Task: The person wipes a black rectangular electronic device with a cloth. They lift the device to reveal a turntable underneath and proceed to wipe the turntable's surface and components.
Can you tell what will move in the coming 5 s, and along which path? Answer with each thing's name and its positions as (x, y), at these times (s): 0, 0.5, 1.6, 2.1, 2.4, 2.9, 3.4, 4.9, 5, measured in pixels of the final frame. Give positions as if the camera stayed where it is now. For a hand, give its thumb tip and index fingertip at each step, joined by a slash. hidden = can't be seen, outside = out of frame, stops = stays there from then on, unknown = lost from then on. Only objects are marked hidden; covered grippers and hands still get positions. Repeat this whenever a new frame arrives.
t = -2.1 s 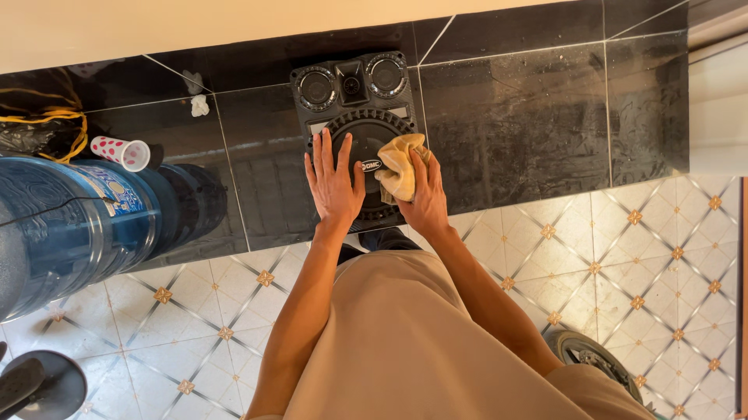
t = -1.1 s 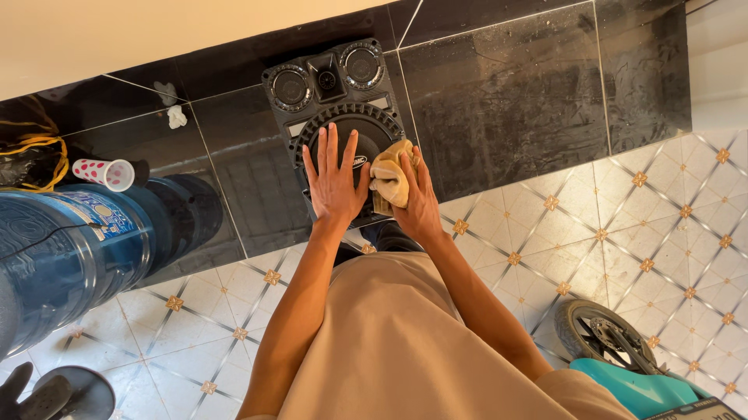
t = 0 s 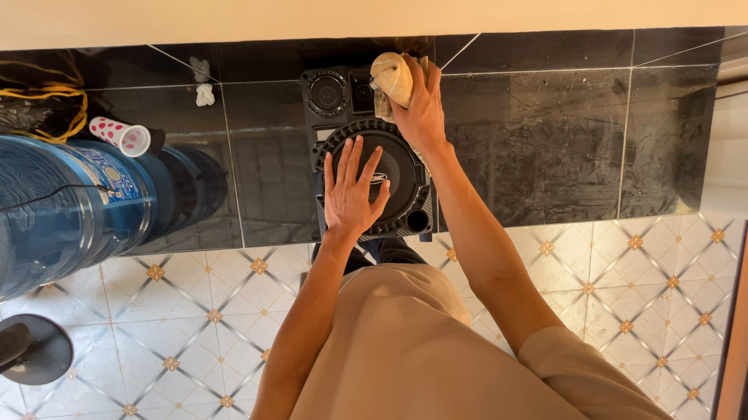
crumpled yellow cloth: (394, 83) (403, 133) (397, 194) (393, 142) (393, 104) (385, 113) (384, 166) (360, 118) (358, 115)
left hand: (386, 181)/(379, 147) (372, 177)/(354, 144) (360, 173)/(344, 143) (356, 174)/(347, 146) (358, 175)/(349, 146) (354, 173)/(347, 147) (348, 172)/(343, 146) (334, 172)/(330, 146) (335, 172)/(331, 146)
right hand: (389, 95)/(408, 54) (393, 154)/(414, 109) (376, 213)/(407, 171) (377, 164)/(403, 117) (375, 123)/(407, 73) (372, 131)/(377, 91) (370, 184)/(380, 143) (349, 132)/(355, 84) (347, 128)/(355, 80)

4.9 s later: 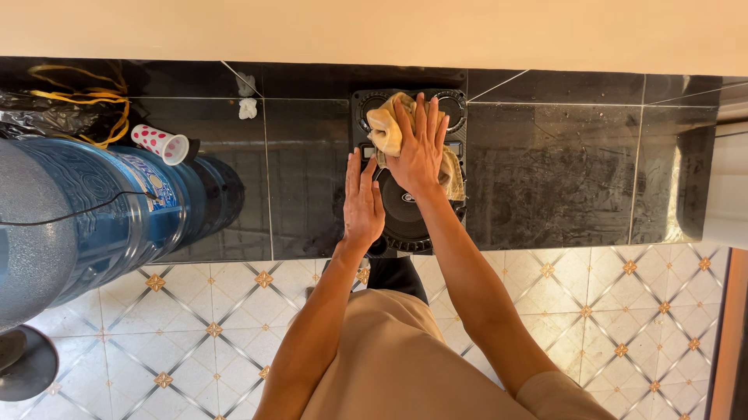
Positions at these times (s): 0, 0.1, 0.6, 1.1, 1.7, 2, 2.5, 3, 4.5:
crumpled yellow cloth: (401, 132) (400, 130) (389, 128) (392, 181) (389, 226) (384, 204) (378, 159) (374, 122) (400, 235)
left hand: (374, 182)/(373, 156) (374, 182)/(374, 157) (372, 181)/(366, 156) (363, 188)/(356, 158) (358, 191)/(359, 163) (349, 192)/(356, 164) (366, 192)/(353, 166) (369, 190)/(359, 165) (381, 177)/(361, 149)
right hand: (387, 145)/(400, 101) (386, 141)/(401, 97) (369, 139)/(382, 102) (375, 193)/(387, 157) (368, 247)/(381, 207) (364, 220)/(373, 175) (359, 163)/(371, 120) (353, 119)/(367, 91) (397, 258)/(400, 224)

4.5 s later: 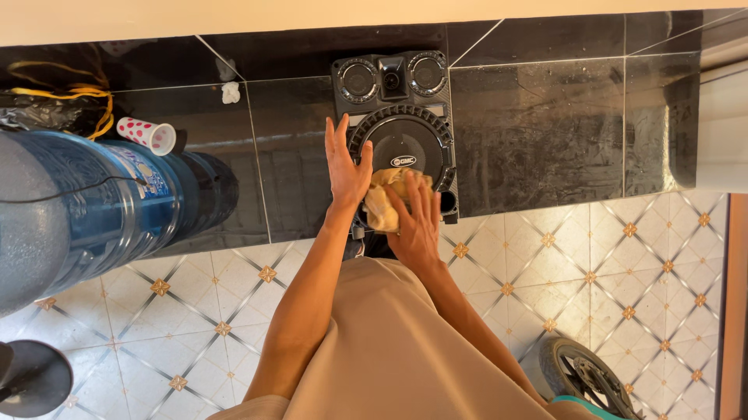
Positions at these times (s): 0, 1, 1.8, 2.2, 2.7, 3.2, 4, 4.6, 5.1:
crumpled yellow cloth: (392, 198) (370, 91) (384, 121) (400, 168) (417, 183) (412, 141) (408, 81) (444, 152) (431, 194)
left hand: (367, 142)/(345, 116) (360, 139)/(350, 115) (359, 141)/(350, 116) (357, 140)/(345, 112) (375, 148)/(366, 117) (378, 152)/(374, 120) stops
right hand: (391, 223)/(390, 187) (360, 106)/(368, 61) (373, 140)/(380, 96) (395, 193)/(396, 151) (403, 210)/(419, 170) (400, 165)/(419, 124) (395, 99)/(415, 59) (431, 165)/(437, 153) (417, 220)/(439, 177)

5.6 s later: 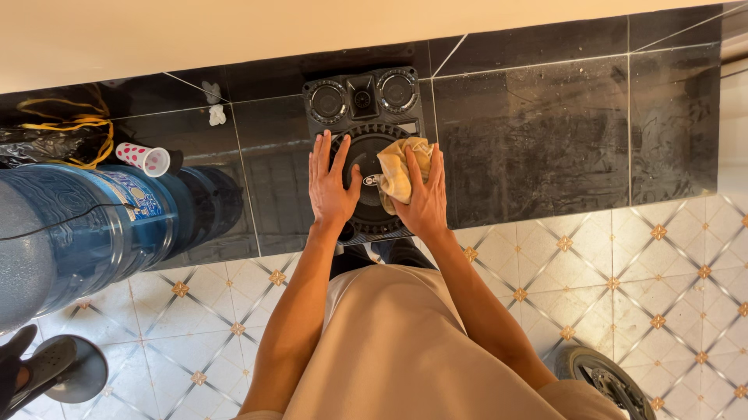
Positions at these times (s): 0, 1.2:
crumpled yellow cloth: (403, 170) (387, 99)
right hand: (387, 191)/(409, 149) (373, 114)/(392, 69)

